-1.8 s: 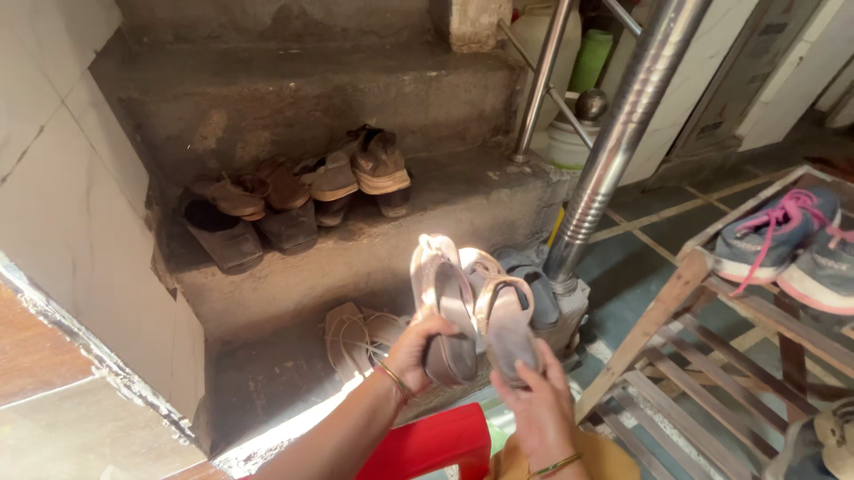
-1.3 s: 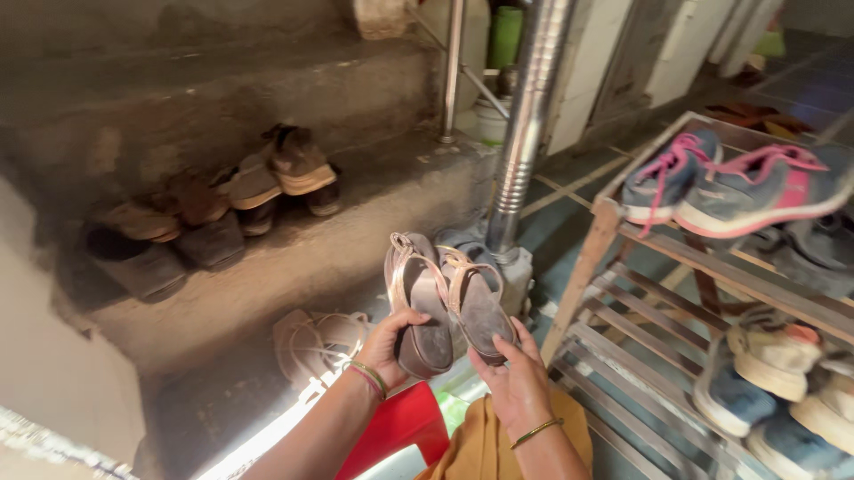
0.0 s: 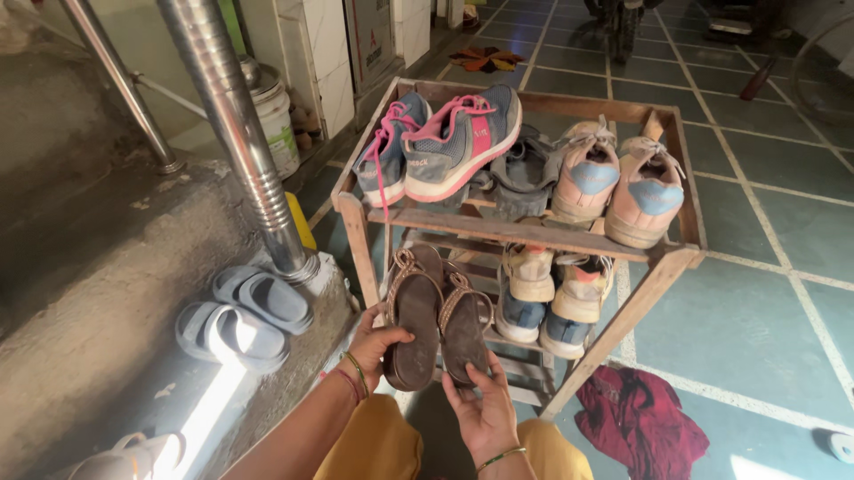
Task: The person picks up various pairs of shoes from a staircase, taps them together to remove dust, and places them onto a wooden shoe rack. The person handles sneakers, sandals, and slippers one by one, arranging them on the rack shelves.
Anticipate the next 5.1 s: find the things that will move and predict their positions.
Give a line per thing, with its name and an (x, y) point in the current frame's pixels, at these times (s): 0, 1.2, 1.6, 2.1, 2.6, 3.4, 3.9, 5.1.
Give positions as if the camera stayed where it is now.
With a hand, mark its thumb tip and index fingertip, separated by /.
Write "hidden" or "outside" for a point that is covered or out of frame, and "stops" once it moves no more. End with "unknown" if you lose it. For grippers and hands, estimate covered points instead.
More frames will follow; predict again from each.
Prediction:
brown thong sandal: (414, 317) (446, 293) (447, 304) (443, 298) (446, 283) stops
brown thong sandal: (464, 327) (480, 306) (482, 307) (481, 304) (487, 293) stops
blue-gray slide slipper: (232, 337) (232, 337) (232, 337) (232, 337) (232, 337) (232, 337) (232, 337) (254, 353)
blue-gray slide slipper: (264, 299) (264, 299) (264, 299) (264, 299) (264, 299) (264, 299) (264, 299) (280, 313)
left hand: (408, 337)/(391, 306) (437, 297)/(437, 285) (443, 313)/(439, 303) (440, 323)/(429, 304) (445, 320)/(427, 300) (278, 356)/(258, 353) (277, 374)/(252, 379) (278, 367)/(285, 370)
right hand: (470, 370)/(485, 351) (474, 329)/(488, 323) (479, 331)/(495, 330) (487, 336)/(498, 336) (490, 326)/(493, 326) (345, 338)/(354, 332) (315, 354)/(316, 353) (307, 331)/(321, 332)

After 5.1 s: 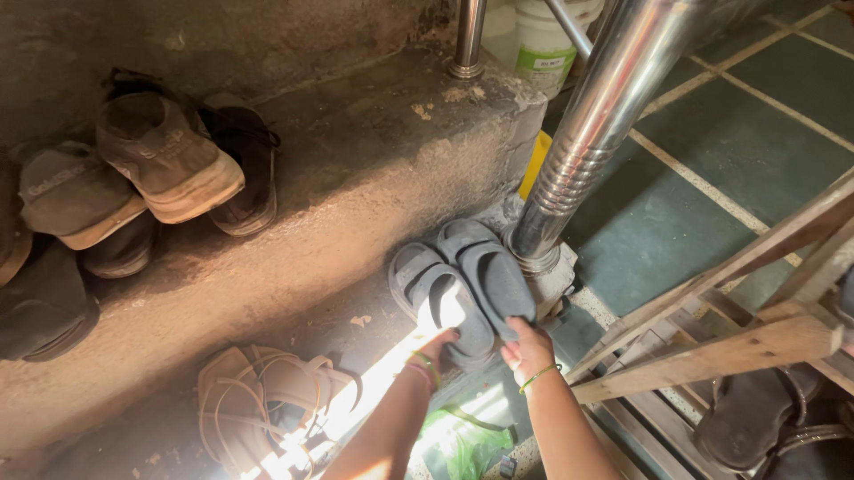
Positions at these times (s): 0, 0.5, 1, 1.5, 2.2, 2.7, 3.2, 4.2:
blue-gray slide slipper: (442, 304) (384, 338) (274, 389) (79, 437) (209, 429) (143, 431) (178, 393) (205, 421)
blue-gray slide slipper: (488, 277) (475, 334) (399, 367) (360, 380) (367, 374) (438, 339) (454, 341) (350, 365)
left hand: (458, 333)/(458, 331) (391, 371)/(393, 353) (281, 434)/(227, 405) outside/(42, 477) (194, 465)/(226, 436) (198, 475)/(189, 451) (200, 444)/(169, 418) (219, 449)/(194, 438)
right hand: (508, 319)/(517, 322) (492, 375)/(504, 359) (418, 445)/(463, 409) (362, 446)/(415, 420) (406, 446)/(463, 398) (425, 414)/(478, 378) (445, 413)/(512, 386) (388, 427)/(431, 378)

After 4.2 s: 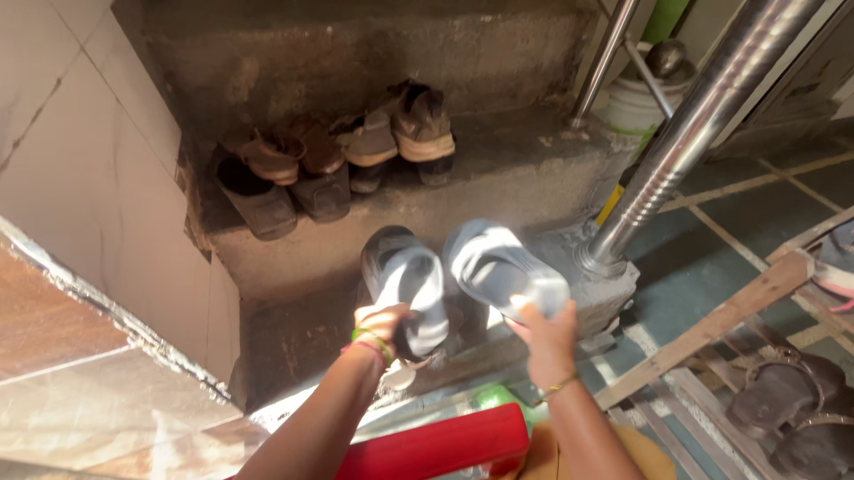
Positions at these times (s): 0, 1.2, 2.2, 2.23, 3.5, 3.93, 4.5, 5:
blue-gray slide slipper: (407, 291) (409, 286) (391, 274) (415, 276) (400, 270) (414, 270) (437, 254) (437, 277)
blue-gray slide slipper: (504, 272) (491, 281) (532, 264) (508, 264) (529, 272) (530, 259) (533, 268) (534, 273)
left hand: (411, 310)/(385, 308) (395, 316)/(363, 291) (409, 299)/(406, 295) (419, 301)/(414, 296) (412, 289)/(417, 284) (419, 294)/(419, 285) (433, 293)/(416, 274) (441, 297)/(415, 274)
right hand: (527, 306)/(550, 293) (501, 300)/(534, 278) (526, 301)/(524, 299) (510, 303)/(511, 303) (537, 303)/(522, 297) (530, 297)/(528, 293) (554, 300)/(547, 295) (536, 309)/(531, 306)

